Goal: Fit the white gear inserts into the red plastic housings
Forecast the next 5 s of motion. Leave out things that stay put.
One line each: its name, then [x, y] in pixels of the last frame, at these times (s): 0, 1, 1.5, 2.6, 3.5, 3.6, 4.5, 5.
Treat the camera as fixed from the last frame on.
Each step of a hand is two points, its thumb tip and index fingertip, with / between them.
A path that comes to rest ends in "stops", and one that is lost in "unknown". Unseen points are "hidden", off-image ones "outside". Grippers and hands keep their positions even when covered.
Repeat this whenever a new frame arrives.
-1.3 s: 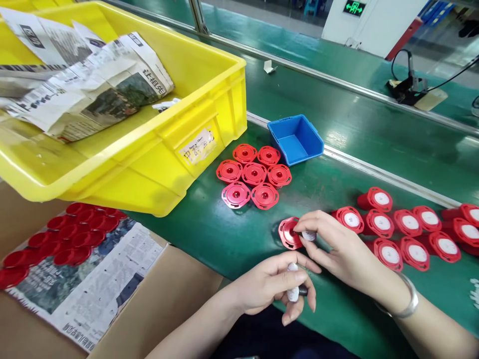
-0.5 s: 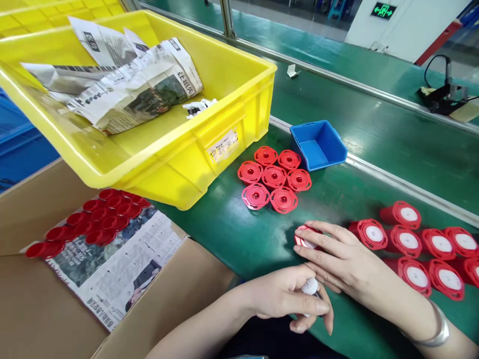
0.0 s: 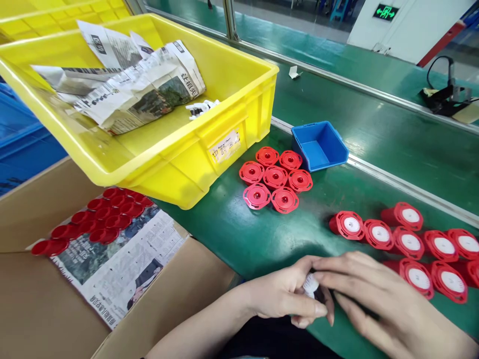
red plastic housing: [285, 199] [285, 199] [282, 201] [343, 250] [364, 253] stops
red plastic housing: [257, 196] [257, 196] [257, 196] [257, 196] [257, 197] [258, 197] [323, 273] [322, 273]
white gear insert: [311, 284] [296, 196] [288, 197] hidden [366, 255] stops
white gear insert: hidden [303, 280] [302, 278] [303, 268] [346, 289] [345, 290] [341, 274] [338, 276]
left hand: [333, 319]/[338, 275] [319, 295]/[331, 271] [320, 297]/[332, 276] [315, 275]/[327, 263] [269, 209]/[234, 178] [267, 206]/[236, 176] [321, 284]/[323, 236] [322, 283]/[324, 235]
right hand: [340, 297]/[316, 274] [293, 201]/[284, 195] [286, 202]/[274, 190] [342, 287]/[329, 266] [339, 298]/[332, 292] [338, 300]/[332, 295] [340, 284]/[329, 269] [337, 285]/[324, 268]

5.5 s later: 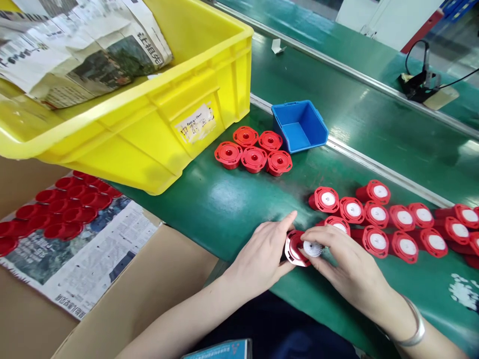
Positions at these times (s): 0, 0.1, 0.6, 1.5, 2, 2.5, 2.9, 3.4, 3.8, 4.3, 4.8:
red plastic housing: [326, 199] [326, 199] [326, 199] [326, 199] [326, 199] [326, 199] [326, 199] [326, 199] [326, 199] [337, 201] [355, 205]
red plastic housing: [337, 227] [337, 227] [337, 227] [337, 227] [337, 227] [337, 227] [337, 227] [337, 227] [337, 227] [337, 227] [350, 235]
red plastic housing: [298, 248] [298, 248] [297, 248] [297, 248] [297, 248] [299, 248] [299, 248] [301, 249] [303, 224] [321, 223] [338, 232]
white gear insert: [328, 198] [328, 198] [328, 198] [328, 198] [328, 198] [328, 198] [328, 198] [328, 198] [328, 198] [340, 200] hidden
white gear insert: [339, 228] [339, 228] [339, 228] [339, 228] [339, 228] [339, 228] [339, 228] [339, 228] [339, 228] [339, 228] [353, 235]
white gear insert: [312, 247] [319, 241] [307, 246] [309, 249] [309, 248] [299, 247] [300, 247] [301, 248] [304, 223] hidden hidden
red housing with white gear: [352, 209] [352, 209] [352, 209] [352, 209] [352, 209] [352, 209] [352, 209] [352, 209] [352, 209] [352, 209] [363, 213]
left hand: [300, 260]/[300, 213] [301, 259]/[300, 212] [300, 260]/[299, 214] [300, 260]/[298, 215] [300, 261]/[299, 215] [297, 258]/[299, 215] [299, 260]/[299, 215] [295, 259]/[302, 220] [301, 231]/[316, 200] [326, 235]/[355, 203] [339, 240]/[382, 223]
right hand: [311, 253]/[303, 241] [316, 250]/[309, 237] [311, 255]/[302, 243] [310, 255]/[304, 243] [309, 255]/[304, 244] [314, 260]/[313, 238] [302, 275]/[299, 245] [336, 293]/[332, 286] [392, 283]/[401, 265] [429, 241]/[435, 219] [410, 239]/[408, 220]

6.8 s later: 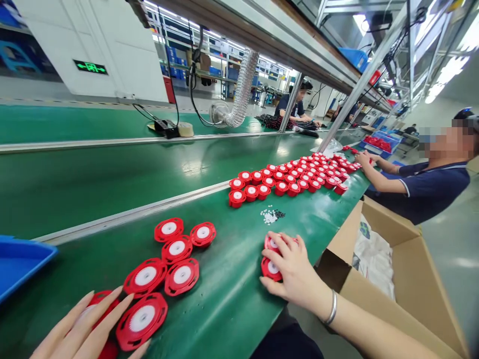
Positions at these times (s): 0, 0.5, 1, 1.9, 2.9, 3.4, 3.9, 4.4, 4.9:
red plastic housing: hidden hidden [114, 293] [86, 312] [85, 316] [96, 305] [107, 296] [143, 249] [200, 191]
red plastic housing: hidden hidden [145, 314] [144, 319] [137, 325] [142, 318] [148, 312] [188, 259] [217, 210]
red plastic housing: hidden hidden [111, 348] hidden outside [105, 357] [116, 344] hidden hidden
white gear insert: hidden hidden [144, 312] [143, 318] [134, 324] [141, 317] [148, 309] [188, 257] [218, 208]
red housing with white gear: hidden hidden [145, 274] [142, 279] [136, 282] [141, 278] [145, 275] [180, 239] [221, 193]
red housing with white gear: [169, 229] [169, 229] [169, 229] [194, 230] [256, 255] hidden hidden hidden hidden
red housing with white gear: [177, 248] [177, 248] [177, 248] [197, 251] [260, 287] [313, 208] hidden hidden hidden
red housing with white gear: [182, 275] [182, 275] [182, 275] [182, 275] [182, 275] [182, 275] [182, 275] [205, 247] hidden
red housing with white gear: [272, 267] [324, 197] hidden hidden hidden hidden hidden hidden hidden
right hand: [262, 279]/[263, 255] [319, 195]/[323, 190] [299, 192]/[302, 179] [189, 260]/[181, 248] [255, 299]/[249, 270] [307, 210]/[311, 199] [303, 194]/[309, 182] [217, 264]/[199, 256] [232, 219]/[223, 206]

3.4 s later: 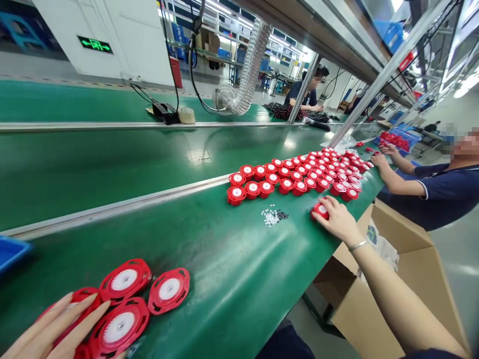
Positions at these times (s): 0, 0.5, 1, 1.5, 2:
red plastic housing: [61, 319] [75, 308] [126, 250] [196, 185] hidden
red plastic housing: [116, 334] [124, 326] [178, 263] [214, 207] [222, 205]
white gear insert: [115, 332] [124, 324] [178, 260] [215, 205] [223, 203]
red housing with white gear: [118, 286] [124, 281] [169, 238] [220, 188] [229, 188]
red housing with white gear: [169, 289] [169, 289] [197, 252] hidden hidden
right hand: [314, 213]/[319, 201] [310, 196]/[318, 182] [210, 269]/[189, 260] [229, 219]/[220, 204] [225, 227]/[222, 201]

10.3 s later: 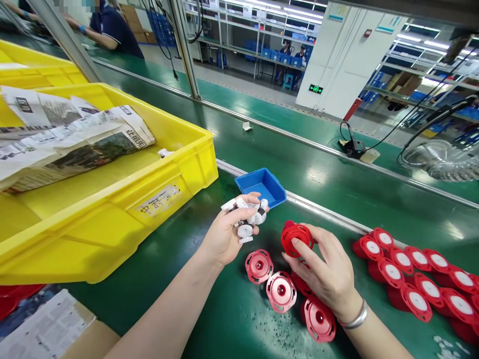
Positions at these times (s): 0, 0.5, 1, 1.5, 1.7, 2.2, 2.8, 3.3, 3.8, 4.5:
red plastic housing: [296, 239] [326, 219] [378, 212] [304, 234] [296, 246] [300, 252] [317, 231] [302, 244] stops
handful of white gear inserts: [247, 214] [249, 217] [249, 218] [249, 217] [248, 216] [253, 218] [252, 218] [263, 228] [280, 255] [269, 238]
white gear insert: hidden hidden hidden hidden hidden hidden hidden hidden [306, 245] [315, 236]
left hand: [260, 209]/[257, 204] [259, 208]/[256, 203] [256, 212]/[253, 203] [257, 210]/[254, 201] [256, 209]/[253, 202] [258, 211]/[255, 202] [258, 213]/[255, 203] [270, 220]/[268, 216] [299, 265]/[299, 257] [282, 233]/[279, 228]
right hand: [292, 251]/[292, 243] [344, 224]/[342, 216] [393, 213]/[368, 201] [313, 229]/[297, 231] [301, 239]/[285, 246] [303, 244]/[290, 256] [330, 232]/[321, 228] [306, 241]/[302, 229] [303, 250]/[301, 227] [322, 236]/[309, 229]

